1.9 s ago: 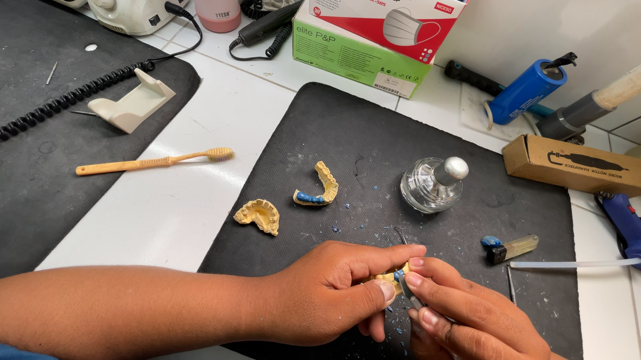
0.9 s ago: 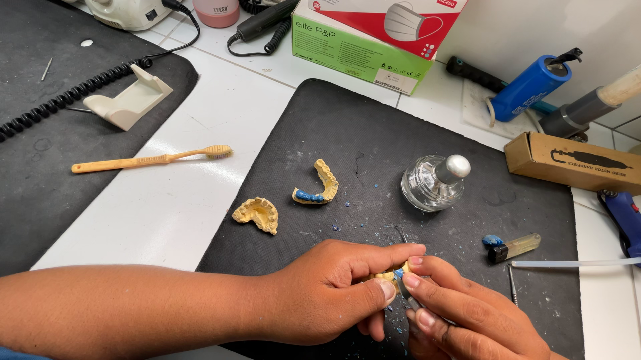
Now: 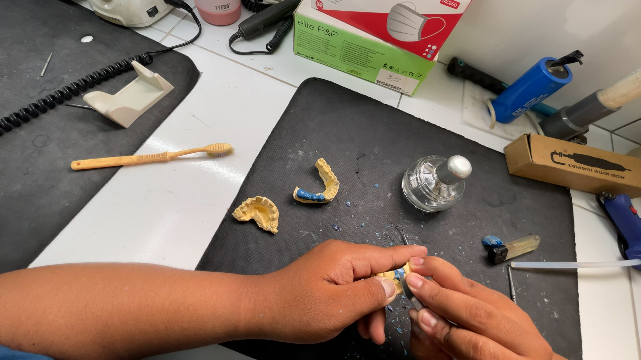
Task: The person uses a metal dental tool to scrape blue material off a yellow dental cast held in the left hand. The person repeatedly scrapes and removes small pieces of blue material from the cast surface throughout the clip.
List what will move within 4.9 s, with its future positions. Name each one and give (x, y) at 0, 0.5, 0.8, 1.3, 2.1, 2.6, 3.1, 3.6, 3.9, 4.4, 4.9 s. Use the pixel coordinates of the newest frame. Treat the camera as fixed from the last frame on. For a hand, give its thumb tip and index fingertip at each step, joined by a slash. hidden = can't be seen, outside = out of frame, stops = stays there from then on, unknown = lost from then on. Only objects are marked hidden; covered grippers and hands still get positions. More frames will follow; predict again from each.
yellow dental cast with one blue wax tooth: (393, 277) (393, 276) (395, 271) (388, 249) (392, 279) (404, 259) (382, 267) (377, 274) stops
metal dental scalpel: (430, 320) (429, 320) (469, 317) (516, 309) (474, 311) (468, 319) (498, 319) (455, 324) (443, 323) (428, 319) (425, 317)
left hand: (392, 288)/(425, 255) (392, 285)/(427, 254) (395, 288)/(425, 243) (401, 289)/(405, 216) (403, 331)/(398, 257) (412, 309)/(426, 234) (391, 282)/(415, 260) (402, 289)/(404, 264) (398, 290)/(400, 261) stops
right hand: (414, 320)/(437, 312) (415, 325)/(433, 311) (439, 306)/(450, 295) (481, 269)/(473, 258) (422, 277)/(410, 278) (420, 285)/(421, 249) (493, 307)/(488, 275) (433, 312)/(450, 289) (416, 313)/(431, 297) (412, 315)/(426, 296) (408, 313)/(422, 301)

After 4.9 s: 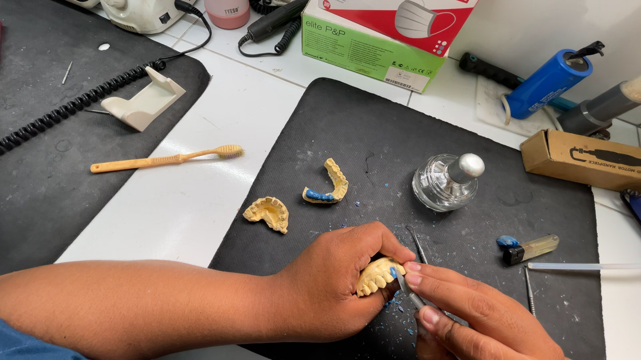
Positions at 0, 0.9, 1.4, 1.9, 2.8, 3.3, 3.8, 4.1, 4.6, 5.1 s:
left hand: (398, 287)/(403, 260) (385, 291)/(402, 268) (382, 294)/(401, 271) (384, 293)/(403, 270) (402, 296)/(406, 273) (397, 293)/(402, 272) (384, 293)/(399, 272) (383, 292)/(402, 269) (383, 295)/(403, 273) (382, 298)/(401, 276)
right hand: (413, 311)/(426, 298) (411, 324)/(421, 306) (410, 321)/(424, 308) (420, 327)/(430, 314) (423, 326)/(422, 311) (421, 330)/(419, 314) (414, 322)/(424, 319) (419, 328)/(431, 317) (418, 323)/(431, 319) (414, 322)/(425, 323)

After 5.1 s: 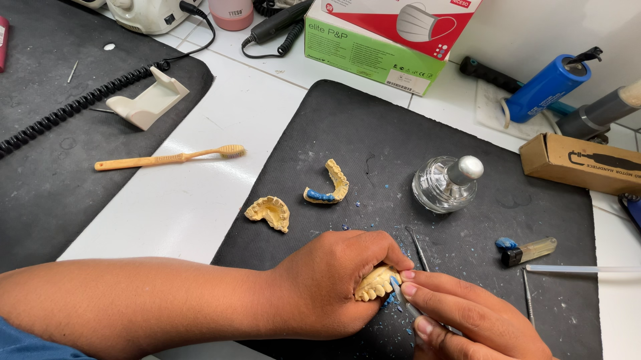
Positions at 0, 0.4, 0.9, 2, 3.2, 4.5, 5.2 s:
yellow dental cast with one blue wax tooth: (378, 282) (379, 278) (380, 280) (378, 282) (377, 283) (379, 279) (375, 247)
metal dental scalpel: (424, 322) (432, 317) (428, 320) (424, 321) (425, 320) (437, 318) (516, 288)
left hand: (382, 295)/(401, 273) (384, 290)/(404, 265) (390, 290)/(404, 265) (385, 293)/(402, 271) (381, 292)/(397, 271) (395, 292)/(405, 268) (394, 259)/(397, 238)
right hand: (414, 320)/(425, 320) (424, 325)/(438, 316) (431, 332)/(413, 301) (424, 330)/(406, 298) (418, 328)/(413, 311) (425, 322)/(442, 310) (480, 262)/(480, 244)

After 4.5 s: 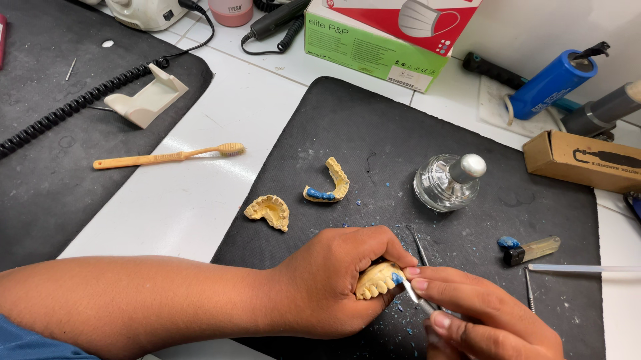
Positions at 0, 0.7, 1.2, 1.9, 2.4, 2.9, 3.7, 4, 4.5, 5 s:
yellow dental cast with one blue wax tooth: (379, 279) (375, 246) (387, 266) (386, 269) (387, 261) (389, 283) (390, 292) stops
metal dental scalpel: (437, 318) (517, 288) (532, 301) (517, 297) (494, 320) (482, 332) (478, 341) (476, 340) (475, 344) (469, 345)
left hand: (395, 292)/(405, 268) (394, 258)/(397, 237) (403, 284)/(404, 257) (400, 288)/(402, 256) (404, 284)/(401, 248) (406, 313)/(401, 276) (396, 320)/(397, 281) (397, 320)/(396, 281) (395, 322)/(395, 283) (394, 324)/(395, 286)
right hand: (425, 322)/(442, 311) (481, 261)/(481, 244) (476, 274)/(455, 262) (471, 273)/(468, 254) (452, 299)/(455, 290) (444, 316)/(456, 306) (438, 323)/(448, 314) (437, 322)/(448, 315) (438, 326)/(448, 318) (439, 326)/(448, 321)

